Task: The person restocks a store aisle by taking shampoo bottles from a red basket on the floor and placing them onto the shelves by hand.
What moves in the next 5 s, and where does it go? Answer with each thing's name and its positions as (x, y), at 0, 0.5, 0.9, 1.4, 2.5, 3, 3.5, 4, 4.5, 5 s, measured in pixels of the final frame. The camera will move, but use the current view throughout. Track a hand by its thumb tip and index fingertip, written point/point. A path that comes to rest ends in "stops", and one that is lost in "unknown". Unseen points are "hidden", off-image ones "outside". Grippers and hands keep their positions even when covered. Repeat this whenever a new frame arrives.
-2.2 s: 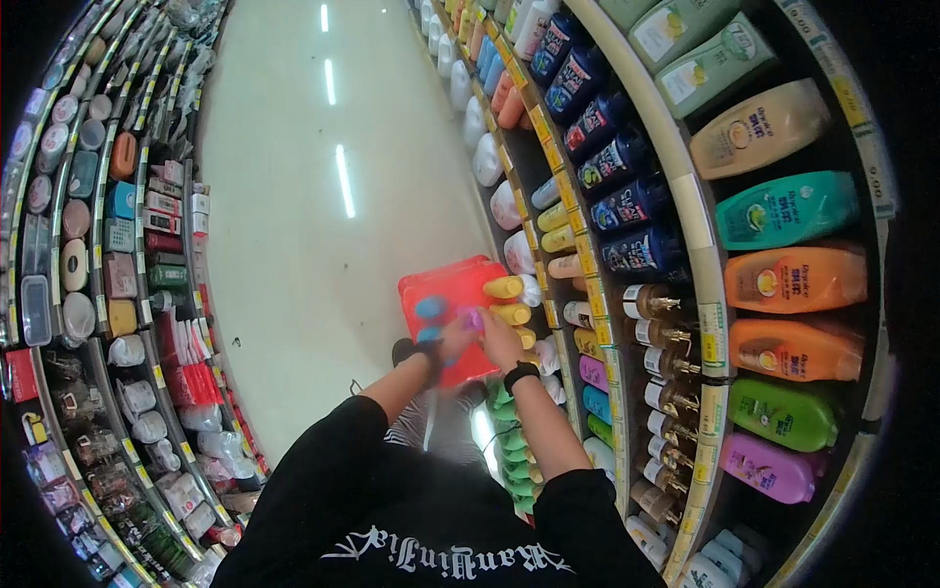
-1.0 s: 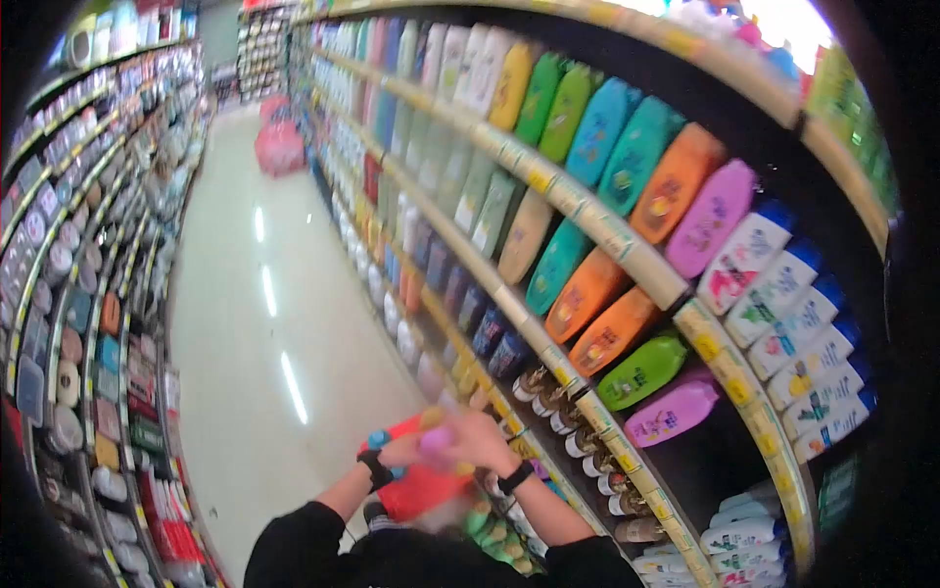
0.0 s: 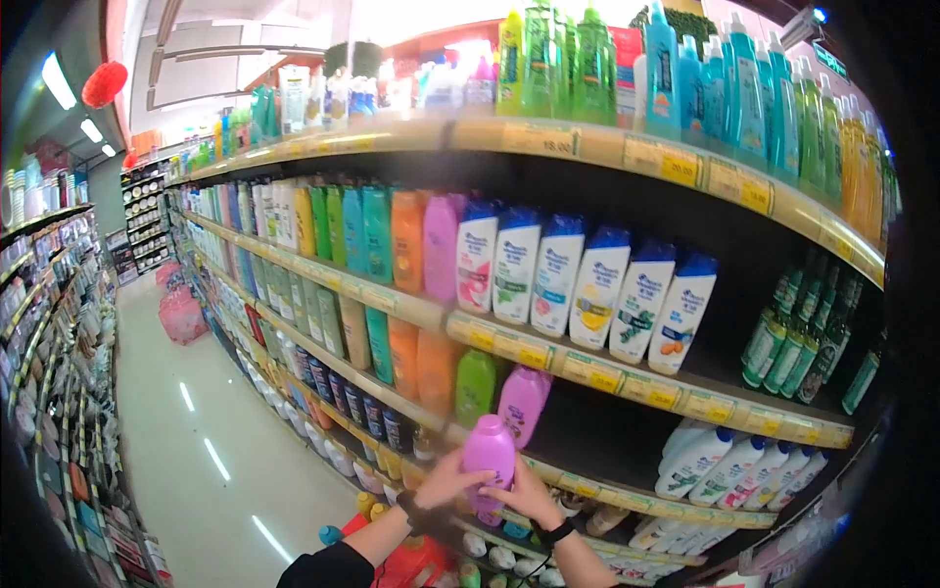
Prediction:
pink shampoo bottle: (489, 463) (561, 453) (562, 433) (555, 419) stops
left hand: (491, 474)/(490, 455) (561, 470)/(561, 434) (559, 462)/(547, 420) (542, 460)/(531, 427) (536, 472)/(528, 436) (518, 455)/(513, 440) (518, 451)/(514, 438) (402, 475)/(405, 458) (289, 499)/(290, 489) (338, 552)/(333, 546)
right hand: (481, 489)/(495, 449) (560, 463)/(573, 435) (552, 450)/(575, 426) (546, 441)/(563, 426) (541, 449)/(564, 429) (538, 449)/(567, 431) (538, 449)/(566, 431) (541, 452)/(570, 436) (375, 481)/(370, 473) (341, 544)/(337, 533)

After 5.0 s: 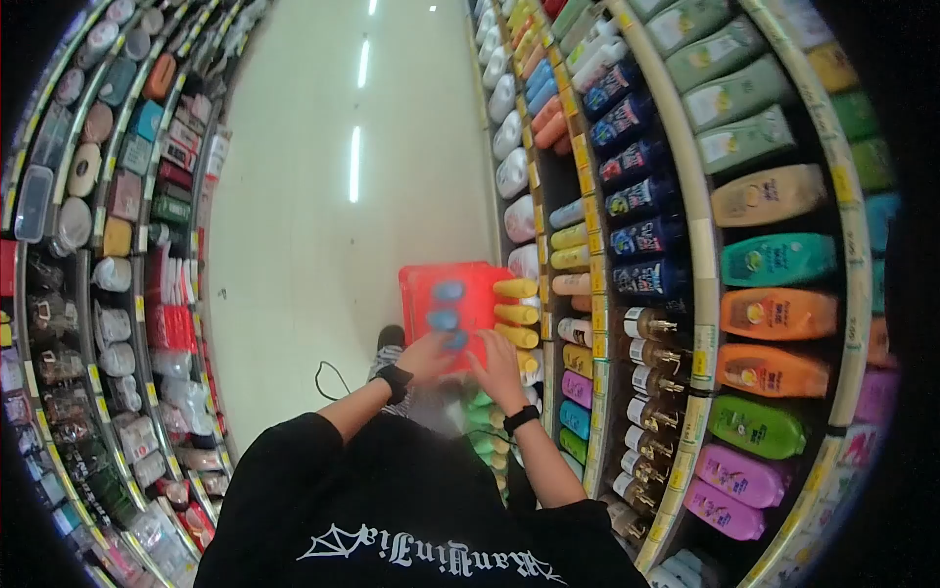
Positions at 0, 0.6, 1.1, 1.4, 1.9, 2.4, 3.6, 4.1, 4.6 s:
blue shampoo bottle: (454, 341) (454, 349) (451, 378) (466, 404) (528, 458) (606, 509) (708, 561) (707, 543) (706, 543)
left hand: (454, 358)/(452, 334) (451, 366)/(446, 337) (440, 379)/(447, 358) (450, 414)/(460, 387) (515, 481)/(521, 446) (593, 527)/(606, 502) (698, 572)/(729, 553) (694, 561)/(727, 535) (684, 559)/(718, 533)
right hand: (468, 354)/(477, 334) (456, 364)/(464, 336) (452, 390)/(458, 367) (466, 418)/(479, 401) (530, 474)/(557, 443) (590, 523)/(613, 503) (694, 556)/(714, 552) (685, 539)/(702, 532) (684, 544)/(699, 535)

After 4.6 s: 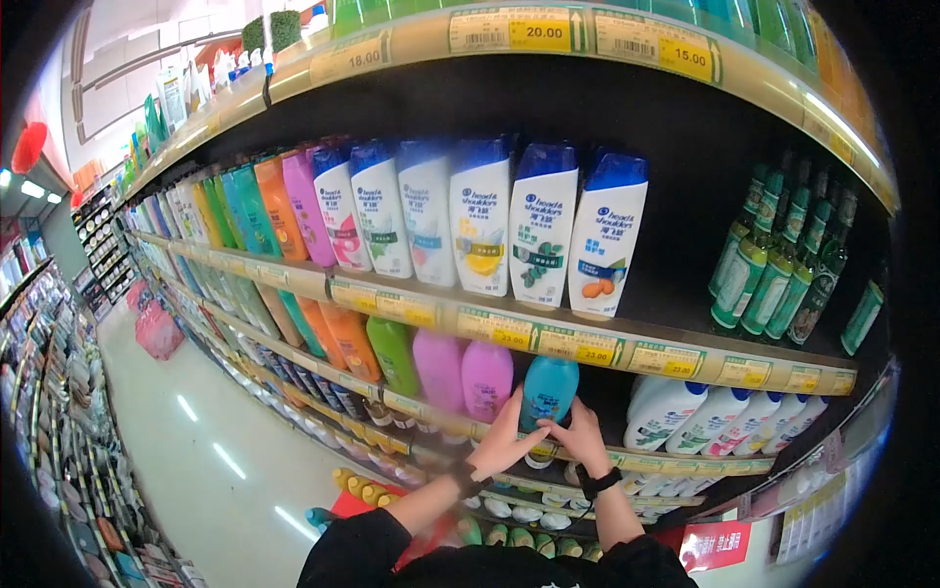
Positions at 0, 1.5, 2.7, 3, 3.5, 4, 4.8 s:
blue shampoo bottle: (332, 531) (332, 531) (332, 531) (332, 531) (332, 531) (335, 537) (342, 551)
left hand: (547, 428)/(529, 381) (427, 465)/(412, 429) (273, 521)/(265, 510) (299, 530)/(283, 517) (336, 548)/(323, 535) (343, 548)/(332, 533) (342, 559)/(335, 545)
right hand: (539, 424)/(557, 395) (478, 450)/(487, 431) (279, 519)/(272, 509) (298, 529)/(284, 511) (334, 544)/(315, 527) (337, 540)/(323, 527) (339, 552)/(330, 539)

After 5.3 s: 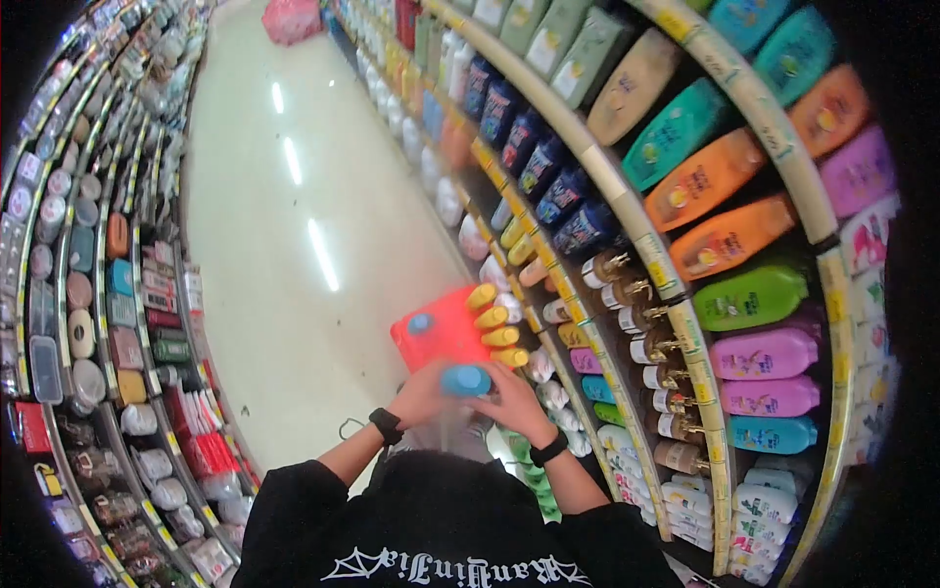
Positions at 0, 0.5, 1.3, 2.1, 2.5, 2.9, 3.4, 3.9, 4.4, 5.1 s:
blue shampoo bottle: (464, 382) (579, 388) (756, 460) (771, 462) (769, 466) (764, 471) (769, 463) (764, 451) stops
left hand: (464, 400)/(456, 370) (583, 419)/(591, 369) (755, 498)/(779, 450) (764, 487)/(783, 447) (763, 490)/(783, 449) (760, 491)/(781, 455) (757, 483)/(780, 453) (750, 477)/(773, 453) (725, 496)/(757, 450) (753, 454)/(752, 434)
right hand: (466, 402)/(476, 367) (560, 429)/(576, 391) (723, 478)/(744, 456) (750, 473)/(764, 464) (749, 476)/(764, 464) (743, 478)/(760, 468) (745, 471)/(760, 461) (749, 463)/(758, 456) stops

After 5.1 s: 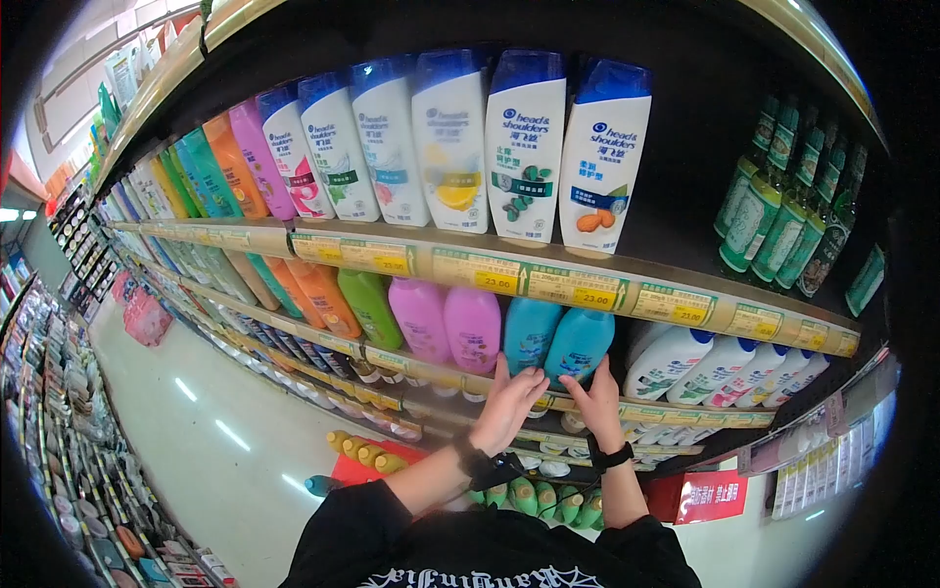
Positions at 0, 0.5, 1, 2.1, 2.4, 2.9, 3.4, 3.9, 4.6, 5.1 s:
blue shampoo bottle: (579, 345) (578, 345) (567, 339) (539, 331) stops
blue shampoo bottle: (322, 485) (322, 485) (322, 485) (322, 485) (322, 485) (322, 485) (322, 485) (322, 485) (327, 493) (349, 523)
left hand: (530, 376)/(526, 359) (529, 355)/(526, 339) (536, 370)/(527, 353) (473, 425)/(470, 394) (413, 446)/(406, 418) (332, 492)/(326, 479) (299, 511)/(290, 503) (326, 515)/(313, 507) (331, 502)/(322, 487) (353, 531)/(347, 518)
right hand: (562, 377)/(591, 352) (561, 379)/(588, 350) (552, 378)/(580, 352) (517, 388)/(561, 358) (417, 429)/(408, 417) (311, 477)/(304, 476) (292, 478)/(287, 476) (328, 491)/(321, 480) (339, 498)/(330, 486) (350, 527)/(340, 514)

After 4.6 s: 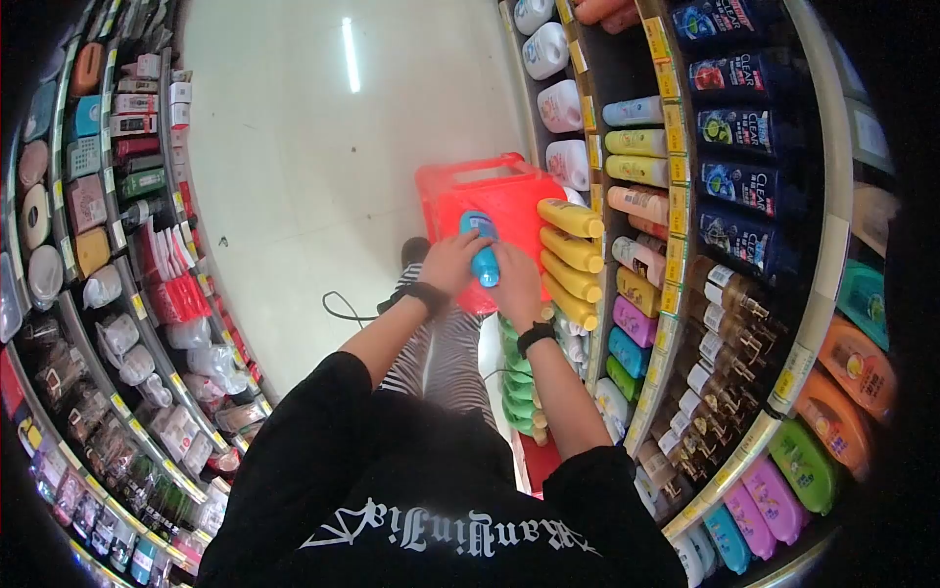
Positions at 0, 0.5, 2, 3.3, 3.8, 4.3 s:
blue shampoo bottle: (480, 247) (470, 333) (656, 544) (707, 547) (716, 536) (722, 535)
left hand: (472, 268)/(486, 238) (458, 339)/(469, 314) (655, 564)/(696, 535) (682, 550)/(707, 538) (695, 538)/(721, 525) (702, 540)/(727, 529)
right hand: (488, 275)/(496, 248) (472, 349)/(478, 322) (627, 576)/(671, 544) (687, 573)/(702, 558) (698, 562)/(707, 553) (705, 557)/(710, 548)

